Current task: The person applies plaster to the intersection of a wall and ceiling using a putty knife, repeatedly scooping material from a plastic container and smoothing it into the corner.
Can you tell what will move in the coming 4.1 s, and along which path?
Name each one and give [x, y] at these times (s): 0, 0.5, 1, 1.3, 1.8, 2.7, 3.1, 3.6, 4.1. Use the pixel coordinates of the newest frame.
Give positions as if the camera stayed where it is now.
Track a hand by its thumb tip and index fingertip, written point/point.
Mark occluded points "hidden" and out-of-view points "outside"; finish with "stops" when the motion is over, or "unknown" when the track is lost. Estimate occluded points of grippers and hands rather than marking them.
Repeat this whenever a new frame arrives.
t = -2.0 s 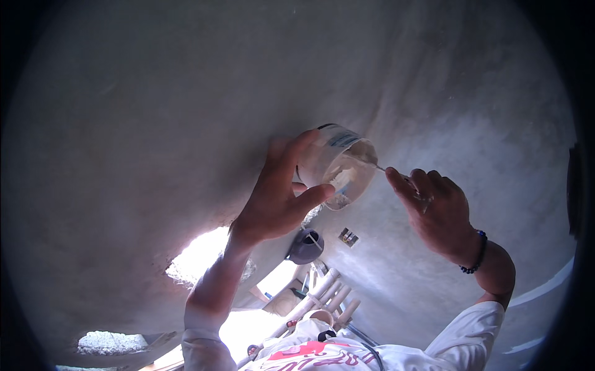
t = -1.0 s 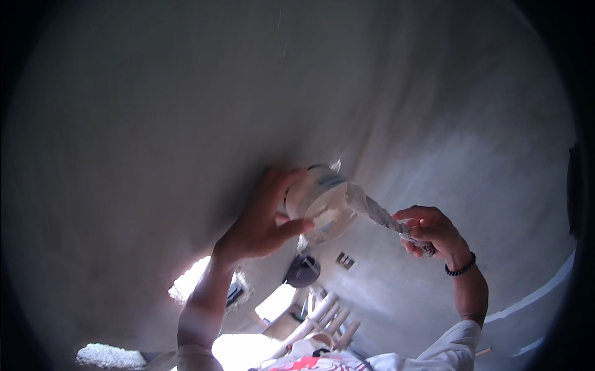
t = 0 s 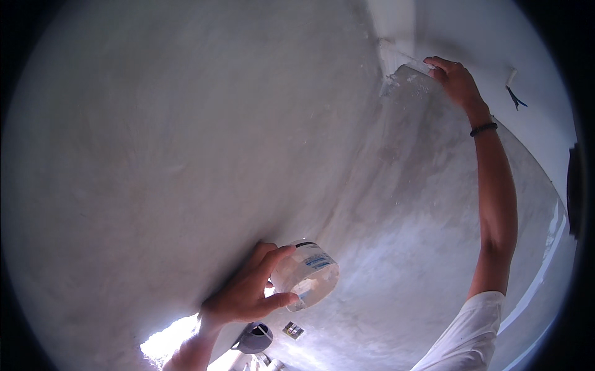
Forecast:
translucent plastic plaster tub: [306, 275] [307, 275] [306, 275] [306, 274] [306, 275] [325, 256] [317, 269] [322, 277] [332, 270]
plaster-coated putty knife: [415, 63] [416, 55] [425, 65] [414, 56] [425, 58] [384, 265] [351, 302] [363, 327] [348, 325]
left hand: [299, 299]/[291, 251] [297, 301]/[292, 253] [299, 298]/[292, 252] [297, 301]/[293, 253] [297, 300]/[292, 253] [310, 258]/[295, 235] [312, 270]/[293, 244] [311, 283]/[303, 248] [324, 291]/[313, 246]
right hand: [432, 72]/[427, 62] [432, 61]/[428, 52] [439, 72]/[434, 62] [432, 65]/[426, 55] [443, 70]/[438, 59] [392, 290]/[393, 268] [375, 321]/[363, 305] [382, 335]/[371, 325] [359, 342]/[349, 327]

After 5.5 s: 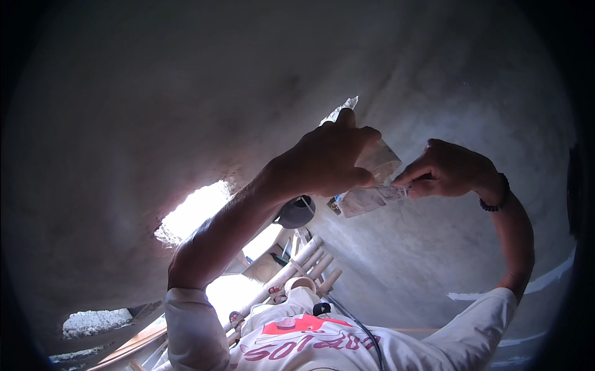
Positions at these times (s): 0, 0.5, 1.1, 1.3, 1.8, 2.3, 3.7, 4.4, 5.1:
translucent plastic plaster tub: [374, 165] [373, 135] [378, 106] [378, 105] [377, 105] [377, 104] [377, 107] [374, 108] [375, 115]
plaster-coated putty knife: [383, 195] [445, 160] hidden hidden hidden hidden hidden outside hidden
left hand: [366, 182]/[372, 140] [364, 144]/[368, 97] [364, 139]/[376, 86] [364, 140]/[378, 86] [363, 141]/[378, 90] stops
right hand: [414, 197]/[397, 188] [456, 175]/[445, 160] unknown

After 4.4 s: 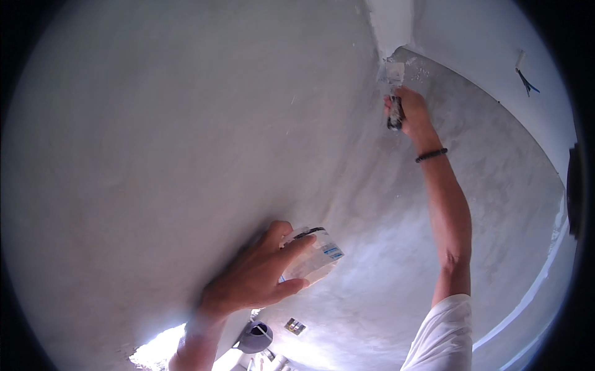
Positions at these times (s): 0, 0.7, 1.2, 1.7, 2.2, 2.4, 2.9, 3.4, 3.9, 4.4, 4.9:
translucent plastic plaster tub: [312, 256] [314, 260] [312, 262] [317, 263] [312, 262] [312, 260] [326, 257] [321, 261] [323, 259] [315, 258] [311, 268]
plaster-coated putty knife: [395, 93] [382, 58] [358, 26] [394, 80] [406, 93] [412, 91] [399, 237] [344, 308] [346, 330] [327, 326] [354, 284]
left hand: [307, 285]/[313, 239] [307, 283]/[313, 240] [303, 283]/[309, 238] [305, 284]/[313, 239] [302, 284]/[309, 240] [304, 283]/[309, 239] [310, 266]/[307, 219] [310, 261]/[298, 215] [312, 267]/[302, 216] [307, 273]/[303, 219] [303, 283]/[309, 225]
right hand: [397, 89]/[395, 88] [381, 49]/[376, 51] [368, 13]/[360, 18] [403, 79]/[388, 70] [414, 98]/[401, 88] [421, 100]/[407, 90] [396, 266]/[394, 243] [349, 319]/[346, 308] [355, 338]/[351, 328] [339, 332]/[334, 328] [376, 286]/[376, 282]

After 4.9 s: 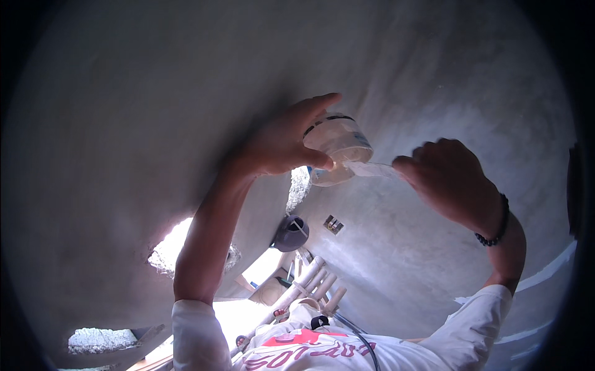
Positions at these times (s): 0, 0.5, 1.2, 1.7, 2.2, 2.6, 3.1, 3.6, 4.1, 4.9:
translucent plastic plaster tub: [337, 148] [328, 146] [344, 143] [342, 143] [345, 141] stops
plaster-coated putty knife: [386, 171] [339, 169] [379, 192] outside hidden hidden hidden hidden hidden hidden
left hand: [328, 165]/[333, 100] [325, 166]/[338, 104] [334, 160]/[332, 102] [333, 160]/[323, 102] [337, 159]/[328, 103] stops
right hand: [410, 177]/[410, 172] [357, 168]/[363, 161] [402, 189]/[393, 185] [465, 12]/[464, 1] unknown

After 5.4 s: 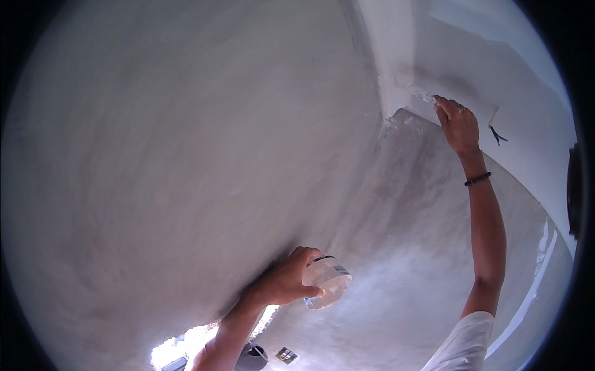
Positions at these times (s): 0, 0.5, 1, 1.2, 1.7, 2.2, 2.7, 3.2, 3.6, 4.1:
plaster-coated putty knife: [426, 96] [411, 85] [443, 160] [420, 255] [359, 296] [341, 290] [340, 296] [373, 291] [414, 152] [411, 91]
left hand: [320, 292]/[317, 255] [320, 293]/[317, 257] [313, 295]/[309, 257] [311, 293]/[307, 255] [309, 288]/[301, 252] [316, 284]/[307, 250] [317, 288]/[307, 252] [307, 283]/[302, 252] [320, 285]/[310, 254] [323, 285]/[316, 253]
right hand: [438, 105]/[437, 97] [425, 94]/[422, 85] [452, 178]/[453, 170] [429, 268]/[429, 259] [377, 309]/[375, 295] [358, 305]/[352, 290] [354, 307]/[350, 297] [386, 304]/[374, 291] [422, 171]/[420, 162] [423, 97]/[422, 90]

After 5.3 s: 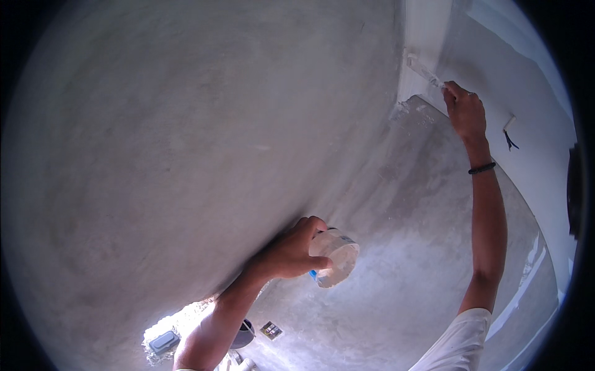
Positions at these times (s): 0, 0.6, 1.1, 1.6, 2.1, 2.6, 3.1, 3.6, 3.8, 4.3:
plaster-coated putty knife: [436, 81] [436, 60] [439, 64] [434, 71] [438, 73] [438, 57] [439, 61] [439, 59] [439, 58] [439, 46]
right hand: [446, 90]/[446, 84] [448, 65]/[446, 59] [452, 70]/[452, 69] [446, 79]/[446, 75] [449, 82]/[451, 79] [452, 61]/[450, 54] [451, 68]/[452, 66] [452, 68]/[452, 63] [453, 68]/[453, 63] [454, 52]/[453, 44]

